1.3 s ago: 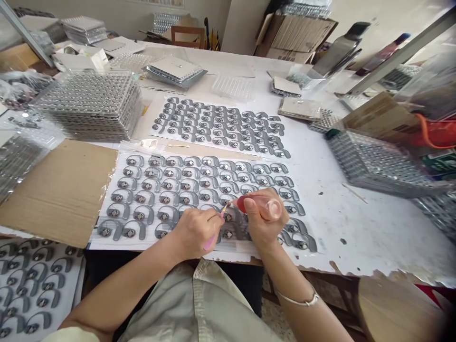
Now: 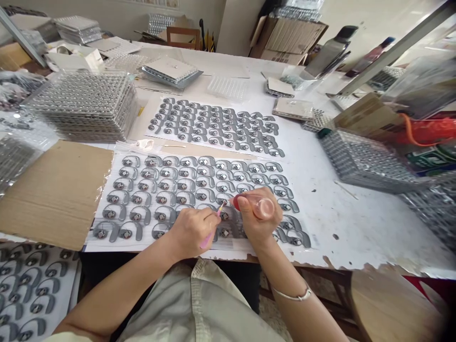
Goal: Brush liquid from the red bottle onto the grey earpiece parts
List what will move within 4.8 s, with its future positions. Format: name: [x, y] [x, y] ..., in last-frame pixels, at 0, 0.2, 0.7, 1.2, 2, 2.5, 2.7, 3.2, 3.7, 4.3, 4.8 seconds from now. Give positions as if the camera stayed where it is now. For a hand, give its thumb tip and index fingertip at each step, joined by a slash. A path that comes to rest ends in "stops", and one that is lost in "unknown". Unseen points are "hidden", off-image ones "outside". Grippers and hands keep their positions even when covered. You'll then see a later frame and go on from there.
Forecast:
small pink brush: [212, 225] [213, 225] [212, 225] [212, 226] [213, 217] [207, 214] [206, 215] [205, 212] stops
left hand: [215, 220]/[219, 223] [216, 220]/[219, 223] [216, 219]/[221, 221] [216, 219]/[220, 222] [217, 214]/[220, 217] [213, 212]/[217, 213] [213, 212]/[217, 213] [212, 212]/[216, 212] stops

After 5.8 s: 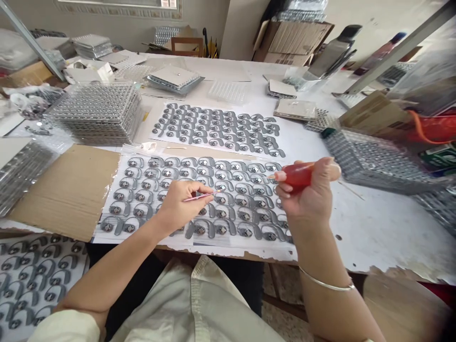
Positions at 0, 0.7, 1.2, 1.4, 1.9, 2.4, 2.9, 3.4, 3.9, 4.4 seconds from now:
red squeeze bottle: [305, 174] [256, 177] [245, 178] [245, 178] [244, 178] [246, 177] [246, 177] [248, 177] [247, 180] [247, 182]
small pink brush: [199, 197] [216, 207] [218, 209] [218, 209] [218, 209] [218, 210] [218, 210] stops
left hand: [212, 198]/[215, 198] [218, 203]/[222, 203] [216, 209]/[216, 212] [216, 209]/[217, 211] [216, 208]/[216, 212] [216, 209]/[216, 211] [215, 208]/[217, 211] [214, 208]/[216, 210] [214, 206]/[217, 208] [217, 202]/[219, 204]
right hand: [329, 159]/[297, 168] [240, 171]/[244, 174] [231, 175]/[235, 181] [231, 175]/[236, 182] [230, 174]/[235, 181] [232, 173]/[234, 181] [232, 173]/[235, 181] [234, 173]/[236, 181] [233, 176]/[236, 181] [233, 178]/[237, 184]

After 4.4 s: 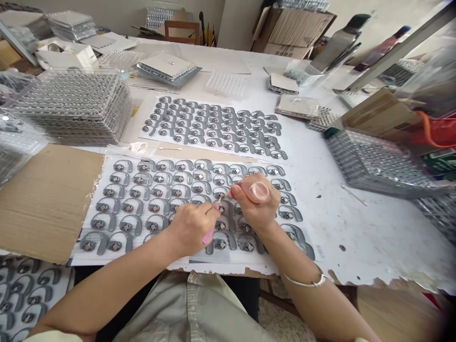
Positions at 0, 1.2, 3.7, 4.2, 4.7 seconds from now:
red squeeze bottle: [249, 192] [250, 195] hidden [354, 234] [370, 259]
small pink brush: [213, 219] [211, 218] [26, 255] [37, 237] [45, 223]
left hand: [215, 214]/[217, 215] [214, 212]/[219, 211] [64, 244]/[64, 233] unknown

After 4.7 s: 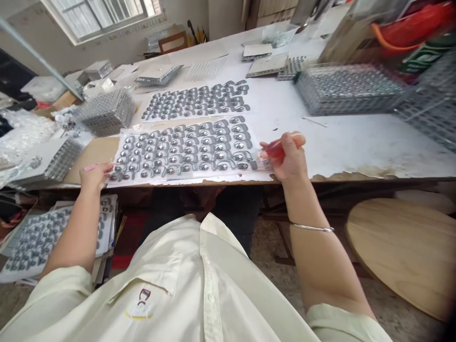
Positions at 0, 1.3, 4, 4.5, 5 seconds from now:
red squeeze bottle: [282, 146] hidden hidden [292, 147] [262, 86]
small pink brush: [98, 167] hidden [113, 175] [129, 159] [150, 137]

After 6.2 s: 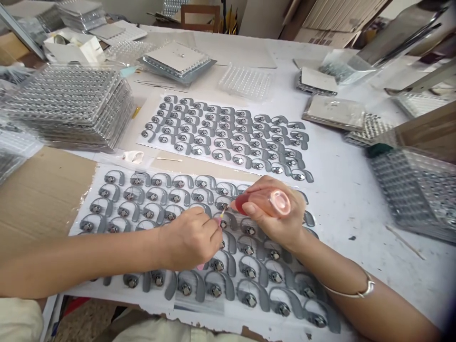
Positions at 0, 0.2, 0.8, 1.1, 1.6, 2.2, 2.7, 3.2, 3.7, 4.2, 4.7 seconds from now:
small pink brush: [214, 234] [214, 236] [214, 236] [214, 236] [214, 236] [214, 236] [214, 236] [215, 235] [215, 234] [207, 220] [205, 212]
left hand: [217, 233]/[215, 234] [216, 233]/[214, 236] [216, 232]/[213, 239] [214, 233]/[210, 242] [215, 234]/[214, 240] [215, 233]/[212, 240] [216, 232]/[213, 240] [215, 232]/[214, 236] [213, 234]/[213, 238] [215, 217]/[218, 223] [215, 212]/[220, 216]
right hand: [241, 201]/[247, 201] [234, 202]/[242, 199] [232, 200]/[238, 202] [233, 201]/[238, 204] [234, 200]/[238, 201] [235, 200]/[240, 202] [237, 201]/[243, 203] [241, 202]/[247, 203] [238, 204]/[245, 205] stops

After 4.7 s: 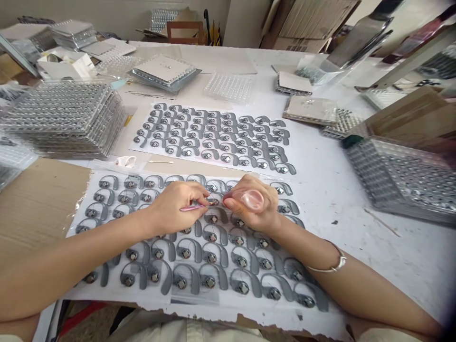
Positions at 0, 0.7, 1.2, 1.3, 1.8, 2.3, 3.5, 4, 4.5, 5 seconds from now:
red squeeze bottle: [244, 199] [245, 199] [244, 201] [244, 201] [243, 202] [241, 203] [251, 165] [235, 178] stops
small pink brush: [195, 207] [193, 203] [193, 200] [192, 199] [193, 199] [192, 199] [202, 207] [206, 211] stops
right hand: [225, 199]/[229, 199] [225, 199]/[231, 200] [225, 201]/[233, 202] [225, 201]/[232, 203] [225, 201]/[230, 201] [222, 203]/[228, 202] [234, 163]/[240, 165] [218, 178]/[225, 181] stops

